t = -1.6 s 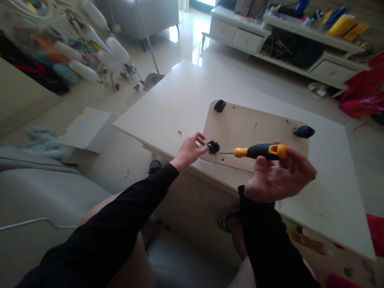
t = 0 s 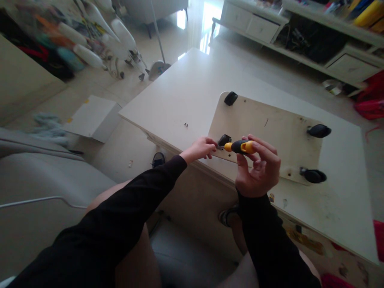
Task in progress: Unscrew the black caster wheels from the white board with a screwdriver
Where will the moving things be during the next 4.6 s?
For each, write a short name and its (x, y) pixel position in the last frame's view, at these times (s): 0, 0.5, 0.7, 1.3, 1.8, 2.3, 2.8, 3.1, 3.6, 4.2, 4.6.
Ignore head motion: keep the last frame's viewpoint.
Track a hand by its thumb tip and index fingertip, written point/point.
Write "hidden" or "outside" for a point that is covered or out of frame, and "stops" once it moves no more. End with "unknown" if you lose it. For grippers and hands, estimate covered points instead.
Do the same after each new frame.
right hand: (236, 156)/(251, 145) (237, 157)/(249, 143) (229, 153)/(244, 142) (231, 151)/(242, 141) (235, 151)/(246, 141) (237, 154)/(248, 140) (236, 155)/(248, 142) (236, 155)/(248, 142) (235, 152)/(254, 141) stops

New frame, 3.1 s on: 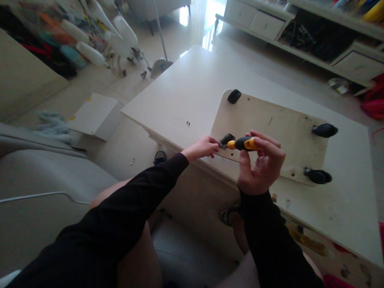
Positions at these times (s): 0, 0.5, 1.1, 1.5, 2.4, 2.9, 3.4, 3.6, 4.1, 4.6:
right hand: (240, 154)/(252, 141) (238, 151)/(259, 140) (239, 151)/(254, 139) (238, 150)/(256, 140) (238, 150)/(257, 140) stops

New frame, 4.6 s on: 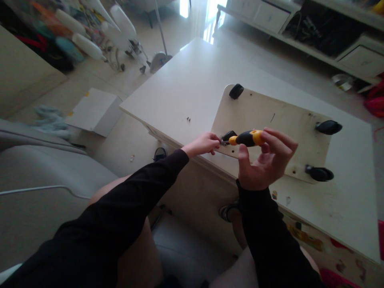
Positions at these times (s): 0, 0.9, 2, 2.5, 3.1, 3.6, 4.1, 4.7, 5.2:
yellow and black screwdriver: (245, 139) (248, 139) (247, 139) (250, 138) (248, 139) (247, 139) (255, 141) (262, 141) (260, 141)
left hand: (218, 146)/(223, 146) (217, 148)/(222, 145) (217, 148)/(221, 144) (216, 148)/(221, 144) (216, 148)/(221, 144) (217, 147)/(222, 143) (219, 144)/(221, 143) (219, 143)/(220, 144) (209, 133)/(211, 133)
right hand: (240, 147)/(262, 134) (241, 146)/(264, 134) (242, 145)/(262, 130) (246, 143)/(269, 125) (246, 147)/(264, 126) (244, 145)/(263, 133) (252, 146)/(275, 134) (258, 147)/(279, 136) (255, 146)/(278, 135)

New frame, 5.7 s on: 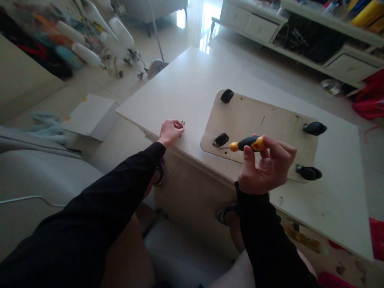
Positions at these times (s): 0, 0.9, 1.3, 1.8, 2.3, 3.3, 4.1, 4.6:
yellow and black screwdriver: (247, 144) (273, 130) (245, 121) (246, 122) (239, 123) (238, 124) (228, 125) (224, 127)
black caster wheel: (221, 140) (223, 138) (213, 132) (210, 138) (216, 139) stops
left hand: (182, 131)/(183, 130) (215, 154)/(216, 140) (226, 171)/(228, 161) (219, 158)/(216, 145) (223, 159)/(217, 149) (220, 154)/(215, 147) (216, 150)/(213, 142) (217, 149)/(213, 142)
right hand: (244, 147)/(262, 137) (273, 136)/(305, 127) (243, 125)/(265, 114) (246, 125)/(267, 113) (238, 128)/(255, 114) (236, 126)/(256, 115) (227, 131)/(239, 116) (223, 131)/(235, 118)

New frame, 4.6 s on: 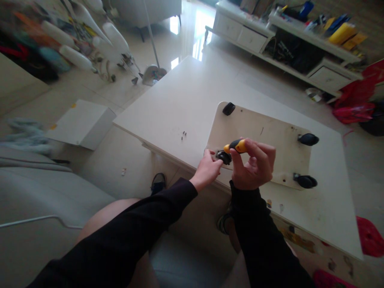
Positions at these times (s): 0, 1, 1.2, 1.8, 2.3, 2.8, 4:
yellow and black screwdriver: (235, 146) (237, 144) (236, 146) (241, 143) stops
left hand: (220, 161)/(216, 154) (220, 160)/(216, 153) (219, 160)/(216, 153) (216, 160)/(217, 153) (217, 160)/(218, 152) (216, 157)/(218, 152) (216, 153)/(219, 152)
right hand: (231, 148)/(248, 141) (237, 150)/(253, 137) (235, 151)/(248, 140) (238, 147)/(254, 133) (247, 149)/(256, 134) (251, 150)/(258, 133) (246, 149)/(258, 137)

